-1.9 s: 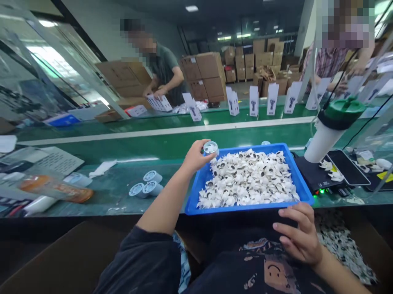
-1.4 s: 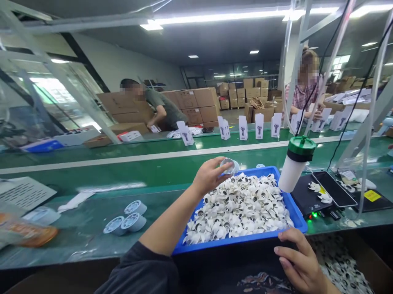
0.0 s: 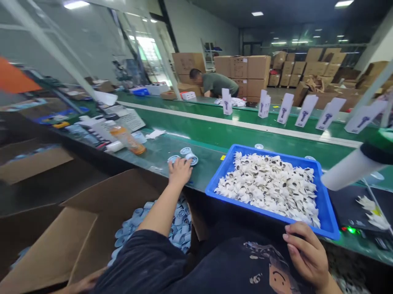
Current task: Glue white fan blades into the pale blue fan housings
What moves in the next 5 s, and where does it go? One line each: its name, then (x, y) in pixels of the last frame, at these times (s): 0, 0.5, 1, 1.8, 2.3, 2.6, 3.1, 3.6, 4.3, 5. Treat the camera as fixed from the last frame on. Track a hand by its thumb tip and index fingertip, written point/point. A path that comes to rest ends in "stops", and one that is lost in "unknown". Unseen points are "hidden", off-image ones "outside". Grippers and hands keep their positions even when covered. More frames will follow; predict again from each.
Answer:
pale blue fan housing: (192, 160) (194, 159) (209, 167) (246, 192) (282, 226) (282, 226) (274, 221) (240, 185) (238, 188) (238, 189)
white glue dispenser with green cap: (359, 163) (359, 163) (359, 163) (366, 178) (348, 184) (341, 180) (360, 187) (367, 181) stops
left hand: (191, 170)/(191, 161) (196, 159)/(190, 154) (204, 173)/(210, 163) (242, 200)/(238, 175) (296, 246)/(289, 219) (296, 245)/(287, 219) (277, 241)/(282, 204) (249, 195)/(245, 181) (250, 198)/(249, 182) (250, 198)/(248, 184)
right hand: (293, 242)/(284, 239) (378, 262)/(392, 255) (384, 204)/outside (359, 191)/(346, 165) (378, 175)/(314, 156) (356, 170)/(318, 161) (376, 187)/(343, 160) unknown

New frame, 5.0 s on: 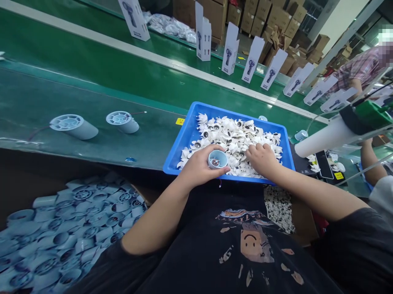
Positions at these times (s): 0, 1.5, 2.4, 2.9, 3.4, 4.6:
pale blue fan housing: (217, 161) (244, 181) (219, 124) (210, 104) stops
pale blue fan housing: (123, 122) (123, 122) (123, 122) (130, 124) (190, 124) (269, 196)
white glue dispenser with green cap: (341, 131) (341, 131) (341, 131) (341, 131) (341, 131) (364, 154)
left hand: (230, 167)/(224, 153) (239, 192)/(242, 167) unknown
right hand: (252, 156)/(248, 159) (246, 208)/(242, 188) (282, 210)/(275, 210) (273, 201)/(266, 203) (308, 184)/(312, 172) outside/(340, 131)

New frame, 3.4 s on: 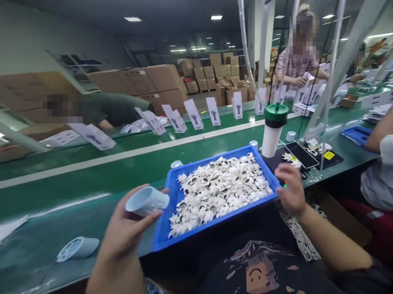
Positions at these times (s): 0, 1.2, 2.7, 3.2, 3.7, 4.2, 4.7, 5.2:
pale blue fan housing: (147, 201) (245, 220) (186, 208) (182, 208) (216, 224) (214, 222) (167, 183) (171, 177)
white glue dispenser with green cap: (273, 129) (256, 158) (247, 142) stops
white fan blade: hidden hidden hidden (233, 185) (221, 219) (213, 221) hidden hidden
left hand: (157, 208)/(146, 187) (260, 225)/(248, 215) (202, 206)/(193, 195) (198, 215)/(189, 193) (225, 233)/(220, 206) (223, 234)/(213, 205) (179, 187)/(169, 173) unknown
right hand: (276, 187)/(273, 174) (254, 164)/(237, 150) (240, 183)/(240, 184) (229, 190)/(228, 186) (222, 222)/(217, 217) (225, 232)/(226, 230) (259, 209)/(253, 210) (268, 214)/(262, 218)

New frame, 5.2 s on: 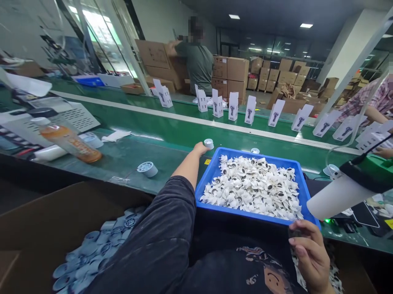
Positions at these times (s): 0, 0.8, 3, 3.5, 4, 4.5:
pale blue fan housing: (224, 157) (234, 152) stops
pale blue fan housing: (147, 169) (167, 163) (248, 197) (235, 191) (228, 191) (226, 189)
white glue dispenser with green cap: (350, 188) (350, 188) (345, 195) (380, 187) stops
right hand: (297, 244)/(289, 244) (295, 241)/(287, 238) (349, 207)/(332, 184) (274, 203)/(267, 201) (258, 183)/(253, 181) (255, 185)/(252, 182)

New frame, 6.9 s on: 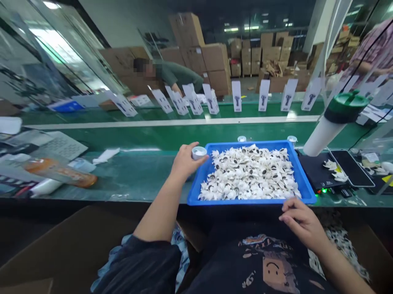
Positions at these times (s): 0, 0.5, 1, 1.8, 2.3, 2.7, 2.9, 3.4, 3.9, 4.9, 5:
pale blue fan housing: (199, 154) (210, 149) (215, 147) stops
pale blue fan housing: hidden hidden hidden (223, 189) (260, 214) (265, 219) (265, 220) (265, 217) (215, 179) (219, 187) (231, 195)
white glue dispenser with green cap: (332, 124) (332, 124) (332, 124) (325, 140) (315, 156) (303, 161) (302, 163) (308, 154) (332, 152) stops
right hand: (284, 216)/(281, 223) (283, 216)/(283, 223) (278, 215)/(278, 222) (325, 145)/(321, 127) (321, 161)/(291, 150) (320, 169)/(280, 166) (312, 168)/(279, 165) (310, 164)/(289, 153) (269, 181)/(276, 168) (246, 183)/(243, 180) (252, 187)/(246, 186)

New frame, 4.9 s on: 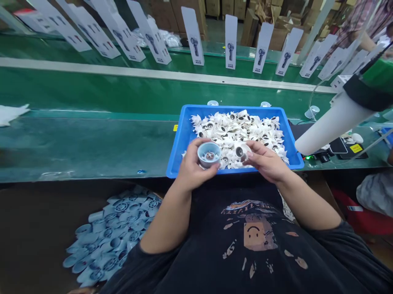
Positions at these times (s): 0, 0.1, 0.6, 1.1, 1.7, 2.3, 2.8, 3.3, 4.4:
pale blue fan housing: (209, 155) (224, 164) (231, 175) (228, 167) (156, 134) (157, 103) stops
pale blue fan housing: hidden hidden hidden hidden hidden (104, 149) (154, 137) (184, 142) (263, 182)
white glue dispenser with green cap: (344, 114) (344, 114) (344, 114) (344, 114) (344, 114) (344, 114) (344, 114) hidden (322, 113)
white fan blade: (243, 153) (245, 156) (239, 161) (233, 166) (151, 129) hidden hidden hidden hidden
left hand: (222, 164)/(212, 140) (231, 174)/(227, 150) (236, 176)/(242, 161) (237, 173)/(233, 150) (158, 133)/(150, 127) (116, 148)/(115, 146) (161, 137)/(149, 128) (178, 145)/(181, 132) (280, 196)/(269, 173)
right hand: (240, 151)/(235, 148) (247, 155)/(239, 154) (233, 175)/(230, 172) (240, 186)/(237, 170) (286, 184)/(280, 183) (294, 181)/(289, 181) (287, 177)/(282, 176) unknown

